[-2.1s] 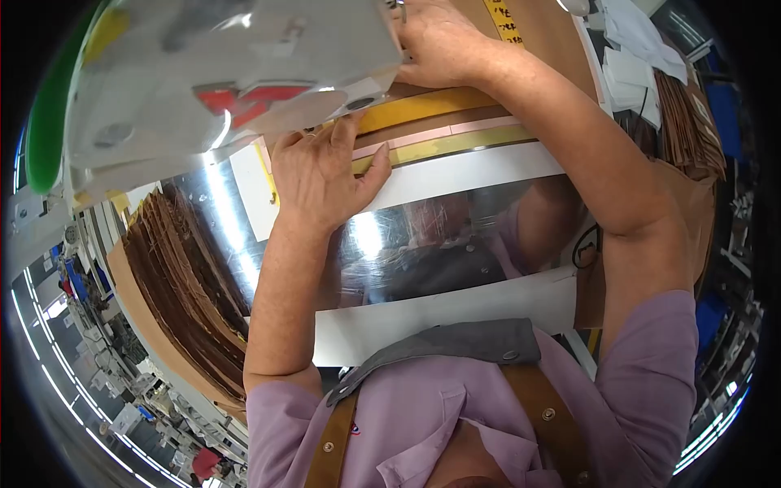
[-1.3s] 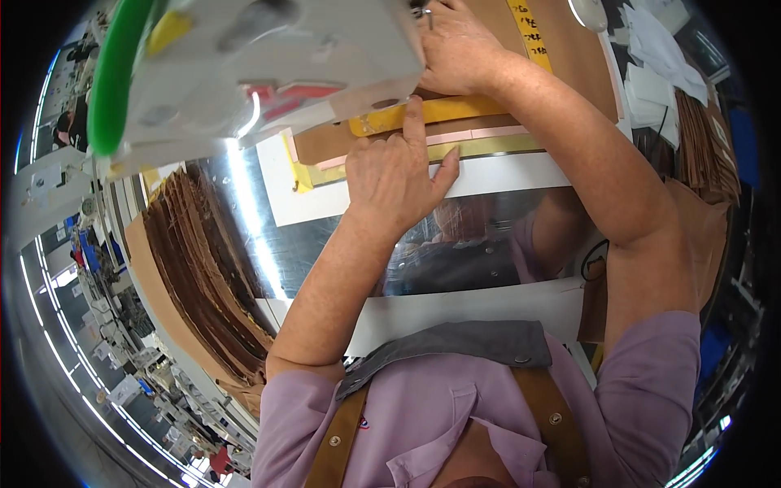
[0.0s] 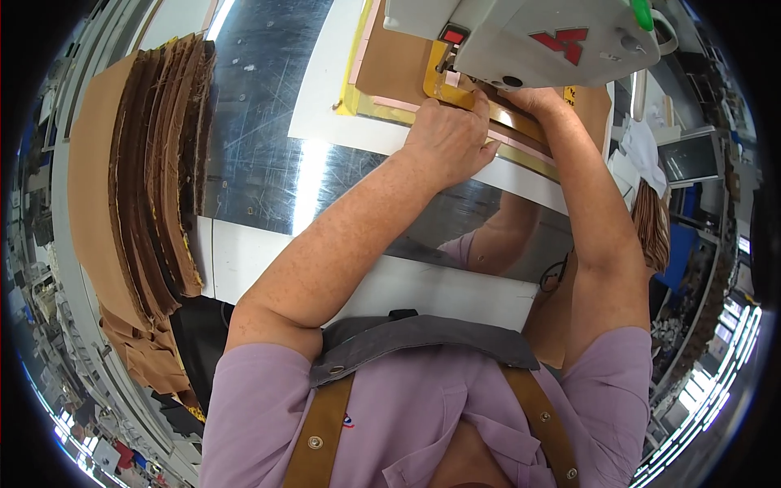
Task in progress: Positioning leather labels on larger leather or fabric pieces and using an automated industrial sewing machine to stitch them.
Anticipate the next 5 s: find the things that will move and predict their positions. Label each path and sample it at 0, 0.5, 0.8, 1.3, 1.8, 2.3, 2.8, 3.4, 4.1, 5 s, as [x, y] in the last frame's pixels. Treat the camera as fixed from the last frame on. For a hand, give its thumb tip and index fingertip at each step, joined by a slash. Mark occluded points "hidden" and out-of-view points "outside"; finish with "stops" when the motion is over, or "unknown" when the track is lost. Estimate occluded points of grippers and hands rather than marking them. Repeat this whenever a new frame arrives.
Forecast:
left hand: [493, 143]/[472, 93] [497, 150]/[479, 99] [495, 148]/[475, 98] [492, 140]/[474, 90] [492, 146]/[475, 94] [461, 167]/[454, 116] [418, 81]/[355, 44] [442, 40]/outside [435, 201]/[451, 165] [448, 172]/[444, 142]
right hand: [478, 73]/[482, 52] [481, 72]/[481, 48] [472, 74]/[478, 46] [467, 64]/[478, 39] [468, 65]/[479, 41] [484, 77]/[483, 59] [485, 101]/[488, 78] [473, 118]/[477, 94] [467, 117]/[473, 92] [472, 154]/[484, 120]

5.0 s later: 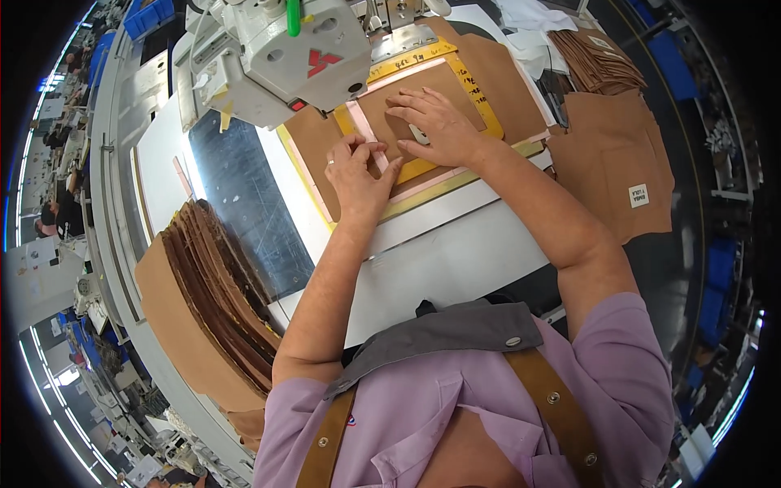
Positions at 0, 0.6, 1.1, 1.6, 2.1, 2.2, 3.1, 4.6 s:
thin brown sewing thread: [376, 152] [382, 154] [358, 173] [358, 117] [362, 28] [352, 18] [396, 81] [366, 46]
left hand: [399, 165]/[379, 149] [386, 159]/[379, 151] [363, 177]/[357, 180] [403, 196]/[379, 161] [353, 190]/[325, 175] [358, 185]/[332, 169] [366, 46]/[379, 45] [354, 4]/[363, 1]
right hand: [404, 140]/[390, 113] [400, 141]/[392, 104] [392, 142]/[384, 106] [393, 142]/[384, 109] [365, 48]/[368, 25] [355, 33]/[362, 11] [415, 107]/[421, 101] [351, 64]/[355, 74]

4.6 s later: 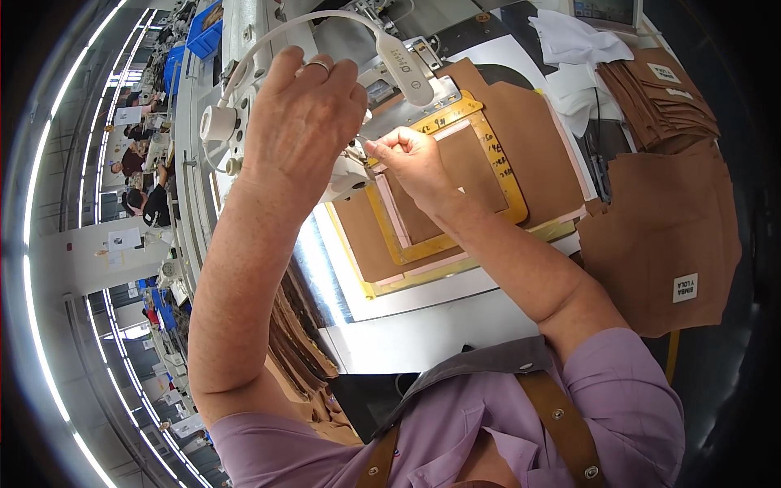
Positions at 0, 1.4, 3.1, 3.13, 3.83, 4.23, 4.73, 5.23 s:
grey metal thread snips: [600, 178] [600, 178] [493, 217] [494, 218] [539, 177] [540, 179] [536, 166] [542, 163]
thin brown sewing thread: [365, 137] [435, 194] [440, 233] [439, 233] [409, 319] [436, 316] [379, 185] [381, 186]
left hand: [328, 111]/[337, 104] [432, 243]/[423, 221] [430, 244]/[426, 243] [429, 242]/[424, 242] [410, 321]/[414, 309] [432, 321]/[419, 304] [383, 196]/[378, 190] [384, 194]/[381, 194]
right hand: [364, 145]/[371, 153] [443, 196]/[450, 199] [486, 226]/[495, 213] [485, 226]/[494, 211] [533, 179]/[529, 161] [532, 183]/[527, 161] [528, 176]/[526, 148] [419, 200]/[427, 203]

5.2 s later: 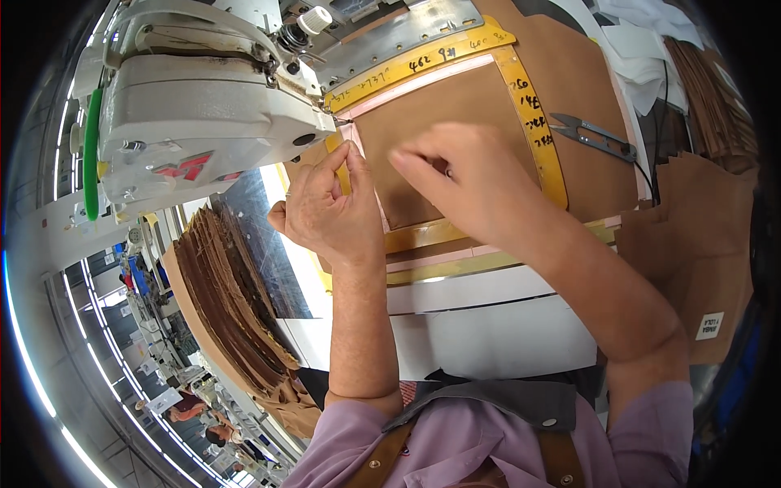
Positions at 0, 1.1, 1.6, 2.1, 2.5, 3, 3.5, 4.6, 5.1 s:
thin brown sewing thread: [350, 140] [335, 146] [332, 142] [329, 141] [333, 146] [334, 146] [333, 146] [330, 138] [387, 51]
left hand: [354, 152]/[350, 152] [340, 158]/[331, 148] [338, 154]/[332, 148] [335, 151]/[329, 152] [339, 154]/[332, 149] [339, 157]/[330, 147] [334, 157]/[329, 153] [329, 157]/[319, 153] [353, 182]/[343, 167]
right hand: [408, 165]/[420, 171] [338, 137]/[354, 157] [334, 134]/[354, 158] [333, 136]/[344, 159] [341, 145]/[347, 160] [343, 149]/[349, 161] [336, 143]/[339, 157] [346, 128]/[345, 118] [397, 36]/[387, 41]

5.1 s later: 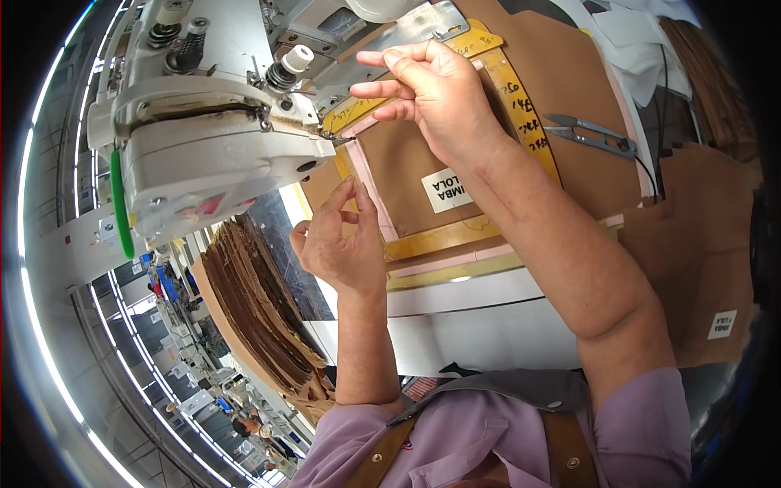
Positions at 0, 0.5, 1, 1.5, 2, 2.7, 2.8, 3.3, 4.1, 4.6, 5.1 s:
thin brown sewing thread: [378, 70] [511, 163] [426, 195] [360, 166] [347, 167] [362, 139] [367, 136] stops
left hand: [361, 194]/[350, 182] [466, 190]/[466, 161] [423, 205]/[422, 200] [359, 173]/[360, 167] [353, 169]/[352, 168] [364, 148]/[358, 147] stops
right hand: [385, 54]/[378, 59] [525, 157]/[522, 164] [523, 110]/[526, 106] unknown

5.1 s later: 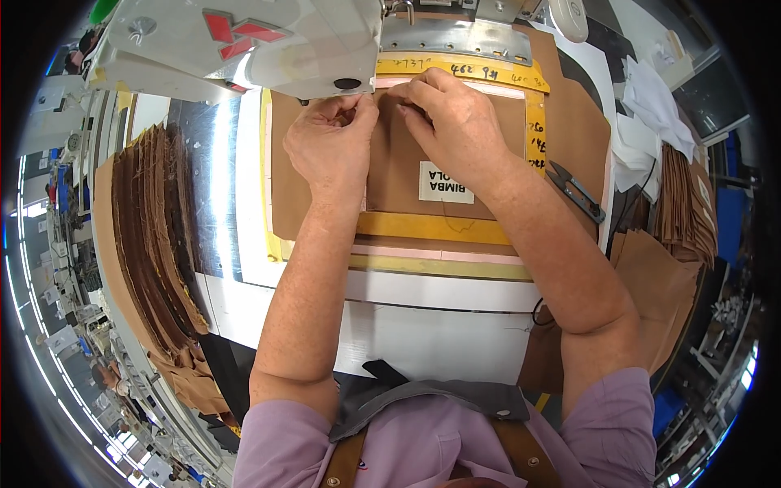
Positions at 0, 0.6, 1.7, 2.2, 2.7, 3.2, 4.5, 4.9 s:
thin brown sewing thread: [372, 96] [366, 98] [361, 94] [353, 98] [356, 98] [359, 93] [443, 229] [454, 312]
left hand: [366, 102]/[357, 103] [361, 102]/[352, 102] [359, 101]/[349, 102] [355, 99]/[348, 100] [358, 96]/[350, 108] [360, 99]/[348, 100] [458, 280]/[459, 281] [432, 330]/[436, 331]
right hand: [405, 110]/[398, 96] [381, 95]/[388, 88] [384, 89]/[380, 79] [374, 91]/[366, 81] [379, 91]/[368, 81] [374, 90]/[373, 82] [399, 53]/[392, 65] [401, 58]/[389, 67]

